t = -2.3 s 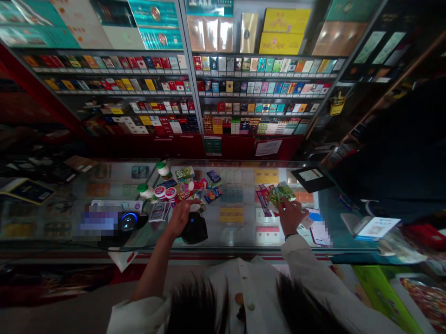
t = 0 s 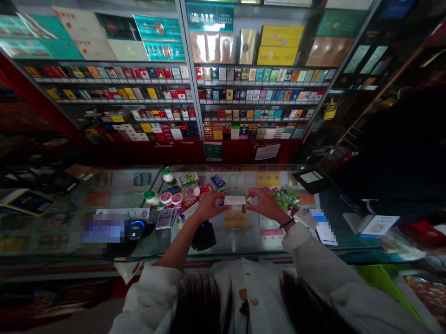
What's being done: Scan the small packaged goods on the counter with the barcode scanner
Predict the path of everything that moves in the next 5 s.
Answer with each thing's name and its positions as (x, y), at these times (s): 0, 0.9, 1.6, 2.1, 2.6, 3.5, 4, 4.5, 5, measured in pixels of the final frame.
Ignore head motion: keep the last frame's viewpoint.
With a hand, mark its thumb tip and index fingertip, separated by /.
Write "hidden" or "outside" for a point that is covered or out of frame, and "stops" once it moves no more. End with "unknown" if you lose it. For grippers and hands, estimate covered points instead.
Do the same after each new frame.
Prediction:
white and green gum box: (236, 199) (249, 202) (253, 204) (255, 203) (250, 205) (234, 222) (264, 211) (291, 196) (286, 195)
left hand: (230, 206)/(228, 197) (243, 215)/(238, 194) (239, 211)/(239, 192) (248, 214)/(244, 199) (239, 212)/(237, 196) (200, 202)/(198, 193) (207, 202)/(206, 194) (236, 206)/(237, 199) (241, 211)/(242, 204)
right hand: (246, 205)/(248, 197) (261, 213)/(256, 208) (263, 211)/(262, 197) (266, 208)/(261, 199) (260, 209)/(262, 200) (240, 225)/(235, 216) (274, 215)/(275, 208) (298, 204)/(298, 199) (293, 206)/(290, 198)

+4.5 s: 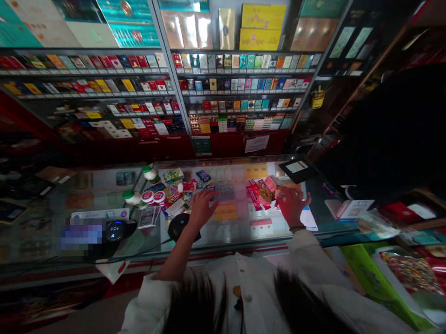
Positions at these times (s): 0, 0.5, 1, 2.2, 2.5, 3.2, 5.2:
white and green gum box: (175, 208) (175, 208) (175, 208) (175, 210) (176, 209) (180, 195) (233, 203)
left hand: (217, 201)/(218, 194) (223, 206)/(224, 198) (215, 204)/(217, 196) (172, 219)/(169, 209) (173, 217)/(171, 209) (171, 210)/(166, 192) (230, 211)/(225, 193)
right hand: (279, 195)/(279, 190) (275, 196)/(272, 189) (271, 197)/(274, 184) (189, 208)/(183, 197) (190, 207)/(183, 197) (193, 196)/(189, 190) (246, 200)/(245, 194)

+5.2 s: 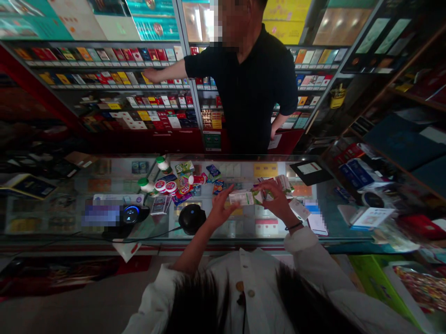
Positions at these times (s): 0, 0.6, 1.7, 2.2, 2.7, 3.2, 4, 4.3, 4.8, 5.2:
white and green gum box: (242, 198) (246, 194) (244, 195) (242, 201) (246, 194) (245, 194) (237, 198) (223, 199) (225, 199) (249, 196)
left hand: (239, 205)/(234, 187) (242, 206)/(235, 186) (234, 201)/(230, 190) (240, 207)/(239, 194) (247, 213)/(235, 191) (240, 207)/(237, 193) (196, 194)/(187, 180) (187, 197)/(177, 185) (189, 196)/(183, 185) (240, 206)/(237, 191)
right hand: (255, 196)/(255, 190) (252, 208)/(255, 183) (256, 198)/(264, 179) (244, 208)/(242, 195) (253, 201)/(248, 199) (256, 191)/(257, 178) (238, 190)/(243, 187) (219, 196)/(226, 189) (221, 197)/(228, 190) (249, 192)/(256, 187)

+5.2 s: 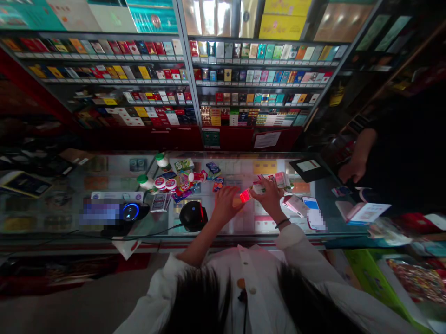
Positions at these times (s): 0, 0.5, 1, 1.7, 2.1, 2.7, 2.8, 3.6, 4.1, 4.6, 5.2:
white and green gum box: (250, 193) (260, 189) (261, 185) (253, 184) stops
blue and orange candy packet: (218, 185) (218, 185) (218, 185) (219, 182) (220, 183) (242, 179) stops
dark blue gum packet: (213, 168) (213, 168) (213, 168) (213, 168) (213, 168) (213, 168) (213, 167) (233, 170) stops
thin green gum stick pack: hidden hidden hidden (212, 176) (212, 176) (212, 176) (212, 176) (212, 176) (212, 175) (237, 188) (238, 200)
left hand: (242, 204)/(239, 189) (256, 199)/(252, 196) unknown
right hand: (251, 189)/(257, 185) (274, 186)/(280, 176) (273, 188)/(280, 176) (259, 189)/(265, 177) (254, 193)/(259, 179) (265, 194)/(270, 183) (266, 193)/(272, 182) (267, 186)/(269, 175) (260, 188)/(261, 176) (248, 194)/(245, 184) (248, 196)/(245, 195)

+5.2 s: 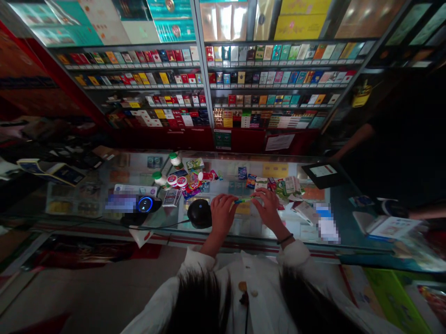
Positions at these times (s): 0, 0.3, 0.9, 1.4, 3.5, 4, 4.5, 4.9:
thin green gum stick pack: (243, 200) (244, 202) (246, 201) (228, 199) (252, 204) (272, 193) (271, 187) hidden
left hand: (236, 203)/(237, 199) (235, 202)/(237, 197) (225, 197)/(223, 182) (187, 196)/(188, 186) (247, 204)/(254, 194) (260, 193)/(259, 188) (265, 190)/(264, 182) (239, 184)/(236, 173)
right hand: (254, 198)/(251, 196) (253, 200)/(250, 200) (247, 198)/(248, 203) (229, 197)/(231, 201) (254, 199)/(257, 201) (285, 198)/(286, 195) (288, 201)/(289, 192) (263, 189)/(263, 180)

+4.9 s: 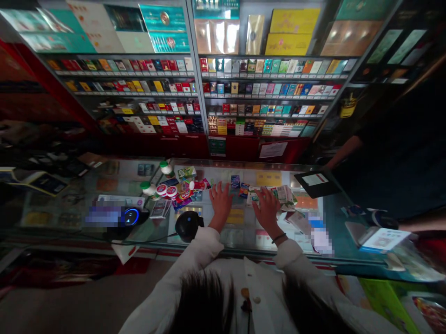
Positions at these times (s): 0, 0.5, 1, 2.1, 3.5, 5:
red gum bottle with white cap: (198, 185) (198, 184) (198, 184) (237, 197) (243, 206) (213, 218)
left hand: (231, 194)/(228, 183) (210, 187)/(209, 175) (197, 190)/(200, 180) (231, 204)/(234, 191) (233, 209)/(236, 197) (180, 219)/(177, 204)
right hand: (255, 200)/(255, 191) (233, 193)/(232, 183) (230, 196)/(230, 186) (243, 201)/(244, 189) (247, 213)/(249, 200) (212, 227)/(218, 219)

